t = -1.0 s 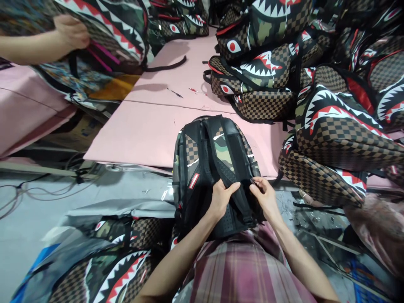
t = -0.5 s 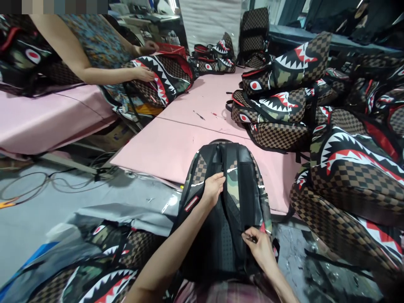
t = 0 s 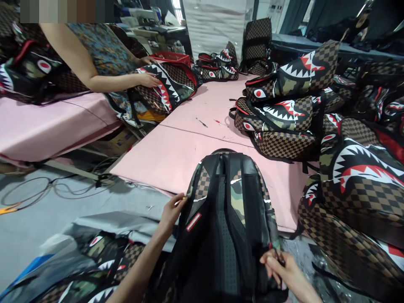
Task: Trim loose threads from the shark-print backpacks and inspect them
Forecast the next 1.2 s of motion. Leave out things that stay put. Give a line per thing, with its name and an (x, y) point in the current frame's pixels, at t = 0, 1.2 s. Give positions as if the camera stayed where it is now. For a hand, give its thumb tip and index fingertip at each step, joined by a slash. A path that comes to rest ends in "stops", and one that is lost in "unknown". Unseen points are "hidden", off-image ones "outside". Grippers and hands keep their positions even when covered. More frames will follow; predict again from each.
checkered camo shark-print backpack: (226, 229) (228, 207)
small black thread snips: (271, 255) (253, 161)
left hand: (187, 194)/(184, 192) (243, 165)/(239, 161)
right hand: (265, 251)/(261, 261) (242, 166)/(246, 167)

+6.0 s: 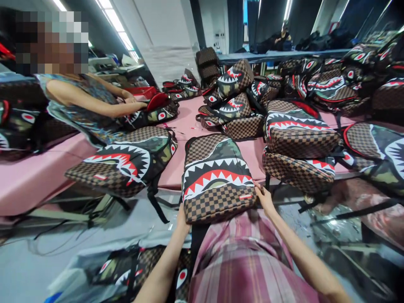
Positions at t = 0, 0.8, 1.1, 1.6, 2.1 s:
checkered camo shark-print backpack: (217, 179) (217, 188) (217, 188) (219, 184) (218, 182)
small black thread snips: hidden (242, 189) (245, 188) (247, 159) (238, 153)
left hand: (187, 199)/(194, 197) (230, 180)/(233, 177) (234, 172)/(232, 176) (238, 176)/(235, 180) (237, 176)/(235, 180)
right hand: (255, 186)/(252, 183) (248, 186)/(244, 183) (247, 190)/(242, 189) (245, 163)/(247, 157) (238, 154)/(238, 155)

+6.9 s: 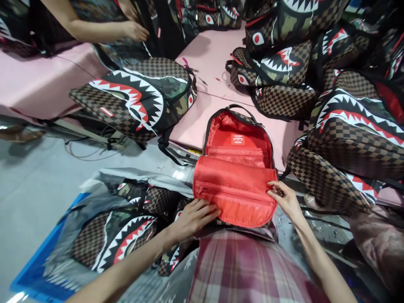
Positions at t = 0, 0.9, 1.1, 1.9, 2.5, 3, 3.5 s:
checkered camo shark-print backpack: (237, 168) (239, 177) (239, 176) (240, 179) (241, 178) (250, 181) (254, 181)
small black thread snips: (276, 190) (249, 157) (243, 154) (254, 157) (298, 162) (309, 172) (297, 176)
left hand: (212, 220)/(220, 216) (240, 176)/(238, 178) (239, 176)/(238, 179) (218, 163)/(213, 152) (223, 159)/(225, 160) (212, 162)/(219, 164) (250, 143)/(239, 138)
right hand: (267, 193)/(266, 187) (258, 158)/(248, 154) (253, 156)/(246, 151) (261, 156)/(258, 157) (286, 160)/(281, 157) (298, 168)/(291, 166) (281, 174)/(284, 156)

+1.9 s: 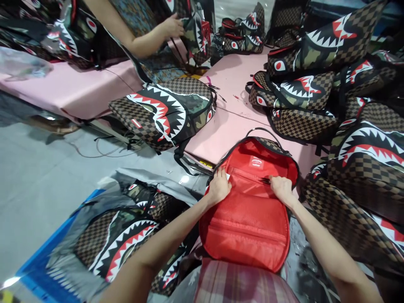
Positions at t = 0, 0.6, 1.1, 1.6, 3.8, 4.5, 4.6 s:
checkered camo shark-print backpack: (249, 202) (251, 203) (261, 209) (271, 220) (253, 196) (272, 233) (268, 236)
small black thread snips: (265, 180) (315, 195) (330, 213) (321, 224) (302, 208) (330, 234) (312, 237)
left hand: (228, 182)/(224, 170) (234, 179)/(235, 179) (223, 181)/(229, 183) (269, 178)/(257, 169) (233, 152)/(233, 158) (300, 204)/(290, 204) (302, 202)/(302, 203)
right hand: (273, 180)/(270, 180) (302, 191)/(295, 186) (318, 207)/(308, 199) (302, 217)/(305, 195) (297, 205)/(296, 210) (315, 226)/(304, 205) (302, 229)/(292, 213)

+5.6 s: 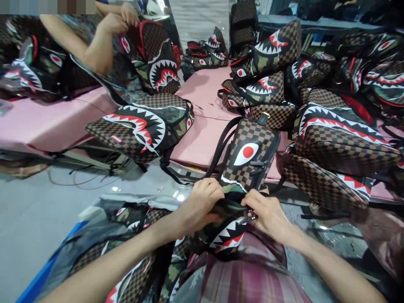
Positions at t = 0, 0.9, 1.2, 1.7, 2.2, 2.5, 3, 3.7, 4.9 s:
checkered camo shark-print backpack: (237, 187) (232, 180) (238, 180) (234, 181) (234, 180) (237, 185) (242, 187) (243, 184) (243, 182)
small black thread snips: (251, 215) (243, 226) (267, 203) (259, 195) (279, 194) (279, 182) (278, 165) (276, 166) (275, 167)
left hand: (219, 212)/(223, 201) (212, 209)/(216, 213) (231, 212)/(240, 215) (240, 213)/(246, 215) (243, 207)/(252, 206) (275, 201)/(277, 200) (262, 164)/(265, 161) (260, 161)/(263, 161) (257, 158)/(257, 164)
right hand: (248, 208)/(241, 207) (242, 216)/(235, 214) (259, 198)/(263, 209) (247, 193)/(248, 192) (266, 191)/(269, 199) (260, 163)/(269, 168) (267, 165)/(273, 170) stops

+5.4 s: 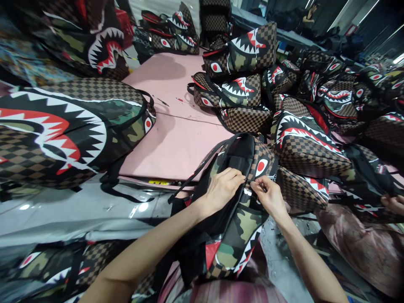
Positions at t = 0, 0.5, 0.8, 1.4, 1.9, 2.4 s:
left hand: (243, 182)/(246, 181) (232, 167)/(235, 173) (243, 181)/(247, 177) (244, 176)/(243, 180) (245, 177)/(244, 181) (237, 169)/(240, 174)
right hand: (252, 183)/(254, 189) (252, 183)/(255, 190) (251, 183)/(255, 189) (252, 183)/(255, 188) (263, 181)/(260, 185) (262, 177)/(259, 181)

